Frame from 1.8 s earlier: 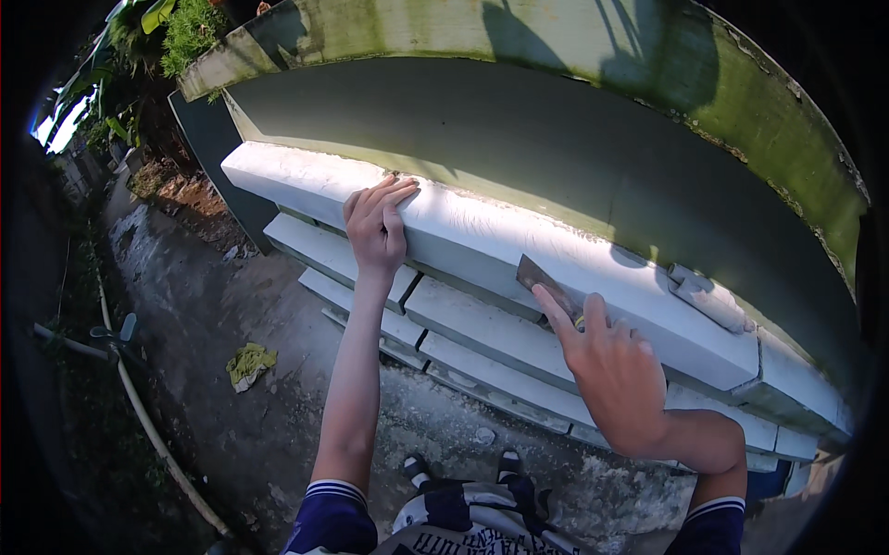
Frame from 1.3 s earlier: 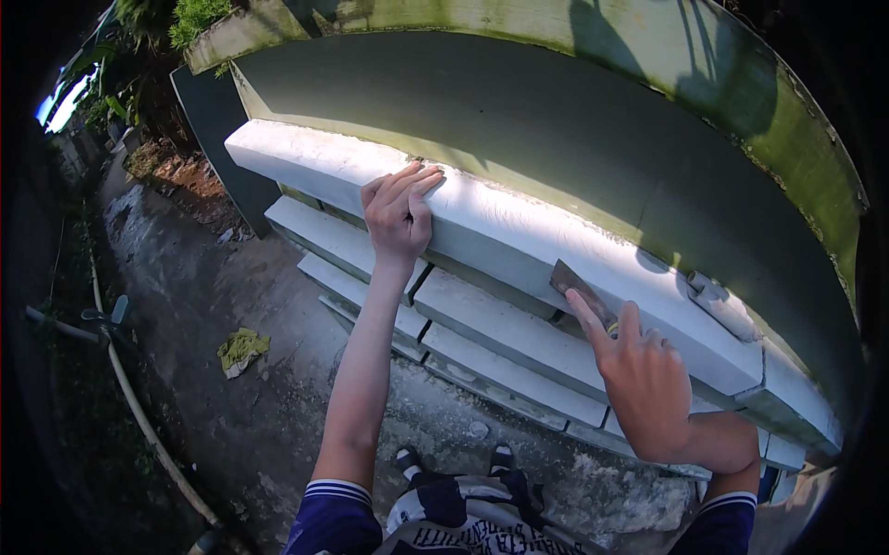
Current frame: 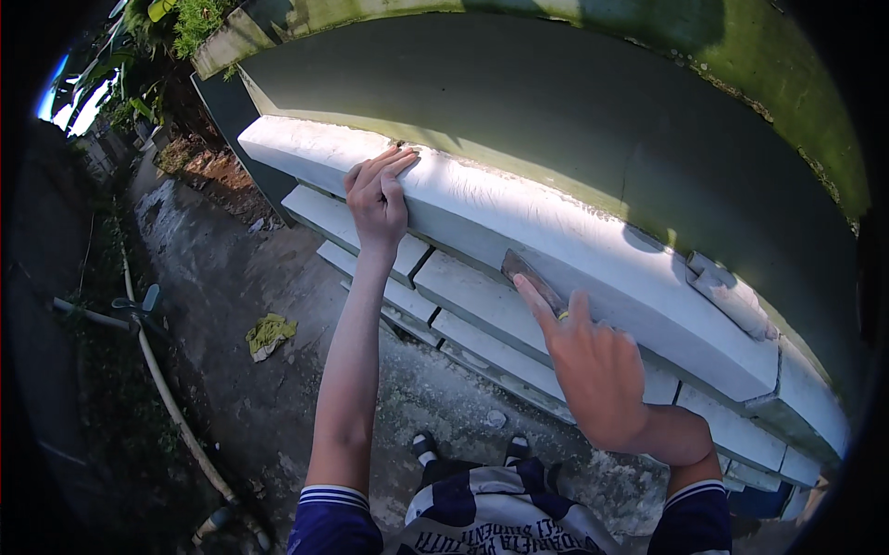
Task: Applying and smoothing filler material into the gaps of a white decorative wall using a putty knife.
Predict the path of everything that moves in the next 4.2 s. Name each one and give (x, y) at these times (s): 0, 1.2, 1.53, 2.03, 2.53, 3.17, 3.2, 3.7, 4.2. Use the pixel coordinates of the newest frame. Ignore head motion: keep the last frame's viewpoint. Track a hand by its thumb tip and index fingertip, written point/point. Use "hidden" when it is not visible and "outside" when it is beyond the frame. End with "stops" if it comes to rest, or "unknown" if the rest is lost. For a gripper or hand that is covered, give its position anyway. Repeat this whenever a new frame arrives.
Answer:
putty knife with black and yellow handle: (557, 309) (608, 394) (578, 397) (582, 393) (584, 360) (563, 330) (558, 317) (528, 294) (516, 306)
left hand: (387, 173)/(411, 159) (456, 272)/(407, 230) (458, 268)/(410, 228) (487, 306)/(480, 273) (482, 312)/(490, 288) stops
right hand: (582, 336)/(536, 283) (596, 428)/(597, 412) (584, 437)/(576, 392) (603, 414)/(629, 399) (622, 439)/(641, 390) (575, 373)/(591, 357) (583, 383)/(597, 363) (558, 351)/(588, 346) (502, 388)/(513, 359)

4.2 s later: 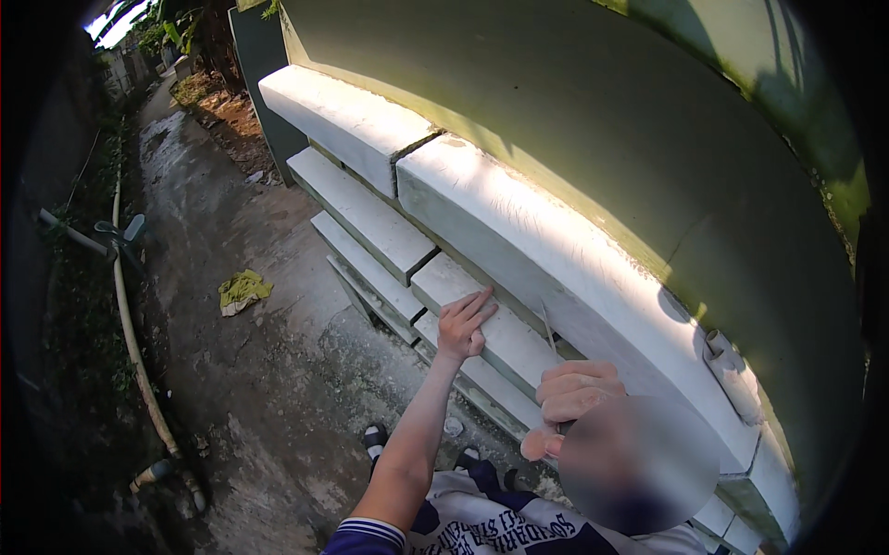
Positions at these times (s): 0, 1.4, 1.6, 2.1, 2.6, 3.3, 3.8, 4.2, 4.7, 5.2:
putty knife with black and yellow handle: (558, 358) (582, 376) (592, 370) (626, 363) (603, 354) (609, 352) (629, 361) (617, 349) (644, 364) (623, 346)
left hand: (482, 328)/(495, 307) (483, 328)/(496, 309) (483, 329)/(496, 310) (482, 328)/(496, 308) (483, 328)/(497, 308) (482, 329)/(495, 309) (478, 327)/(490, 307) (480, 330)/(493, 312) (453, 273)/(455, 250) (480, 205)/(506, 197)
right hand: (524, 446)/(539, 413) (613, 415)/(606, 403) (631, 410)/(615, 400) (679, 444)/(651, 423) (657, 443)/(629, 415) (645, 408)/(619, 412) (674, 433)/(639, 426) (657, 399)/(637, 406) (700, 437)/(652, 433) (655, 411)/(630, 412)

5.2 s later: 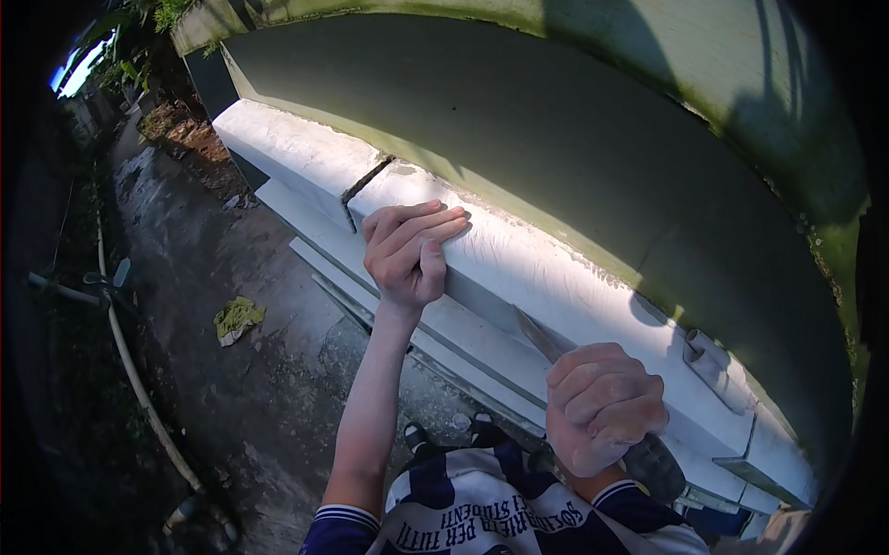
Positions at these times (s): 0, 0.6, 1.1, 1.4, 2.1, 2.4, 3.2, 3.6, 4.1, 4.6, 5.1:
putty knife with black and yellow handle: (581, 380) (574, 401) (572, 388) (562, 401) (561, 405) (554, 380) (544, 401) (543, 410) (547, 398) (549, 385) (547, 418)
right hand: (609, 448)/(595, 437) (547, 469)/(576, 457) (551, 493)/(566, 470) (537, 483)/(566, 466) (527, 483)/(550, 461) (539, 478)/(551, 464) (518, 527)/(542, 469) (507, 522)/(539, 477) (523, 516)/(549, 472) (532, 506)/(558, 464) (509, 514)/(540, 487)

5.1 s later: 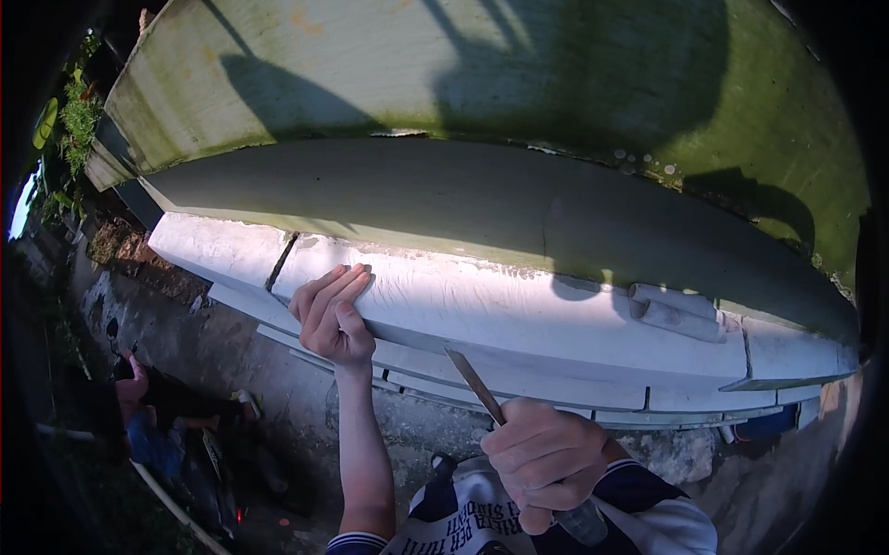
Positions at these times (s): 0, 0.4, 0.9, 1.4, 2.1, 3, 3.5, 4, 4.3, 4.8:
putty knife with black and yellow handle: (506, 425) (496, 425) (511, 426) (507, 446) (554, 389) (559, 410) (505, 419) (521, 429) (448, 438) (496, 462)
left hand: (348, 295)/(369, 273) (355, 293)/(377, 270) (355, 298)/(376, 274) (363, 302)/(380, 275) (311, 248)/(321, 226) (309, 248)/(317, 226) (307, 249)/(314, 228) (308, 249)/(316, 227) (342, 316)/(336, 285) (428, 354)/(400, 313)
right hand: (499, 521)/(519, 490) (478, 528)/(502, 489) (521, 502)/(516, 464) (527, 473)/(576, 449) (633, 393)/(653, 404) (631, 395)/(645, 399) (572, 400)/(589, 412) (581, 422)/(593, 429) (473, 451)/(499, 442) (516, 462)/(523, 459)

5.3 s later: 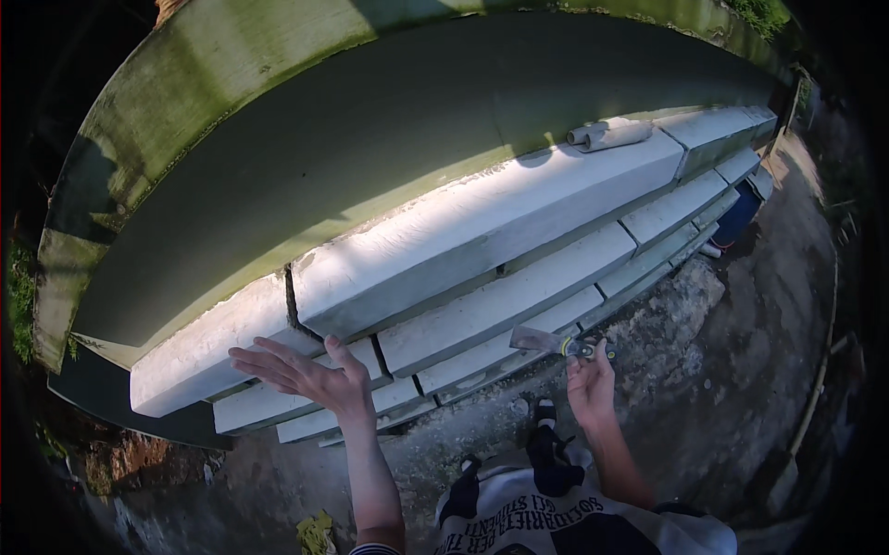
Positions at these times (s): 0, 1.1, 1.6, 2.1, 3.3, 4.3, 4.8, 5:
putty knife with black and yellow handle: (567, 345) (556, 267) (578, 258) (578, 259) (598, 268) (590, 271) (591, 259) (587, 254)
left hand: (329, 329)/(256, 327) (275, 316)/(259, 267) (276, 315)/(266, 278) (274, 316)/(268, 282) stops
right hand: (604, 340)/(587, 341) (609, 268)/(597, 293) (653, 253)/(629, 284) (650, 255)/(624, 283) (674, 257)/(643, 288) (658, 273)/(632, 289) (661, 264)/(640, 283) (653, 254)/(638, 273)

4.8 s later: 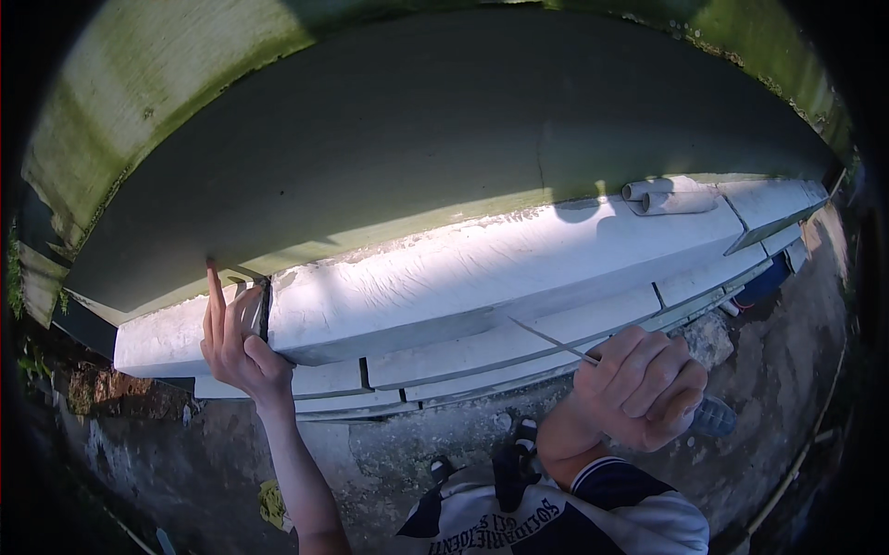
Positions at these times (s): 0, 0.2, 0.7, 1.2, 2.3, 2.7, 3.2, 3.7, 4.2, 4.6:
putty knife with black and yellow handle: (608, 366) (605, 362) (605, 355) (602, 344) (611, 353) (614, 347) (612, 366) (608, 350) (645, 390) (549, 356)
right hand: (683, 407)/(653, 405) (679, 397)/(655, 395) (681, 383)/(654, 388) (670, 367)/(645, 373) (670, 380)/(638, 383) (680, 363)/(655, 379) (659, 382)/(630, 393) (647, 353)/(624, 378) (683, 437)/(660, 431) (541, 328)/(553, 367)

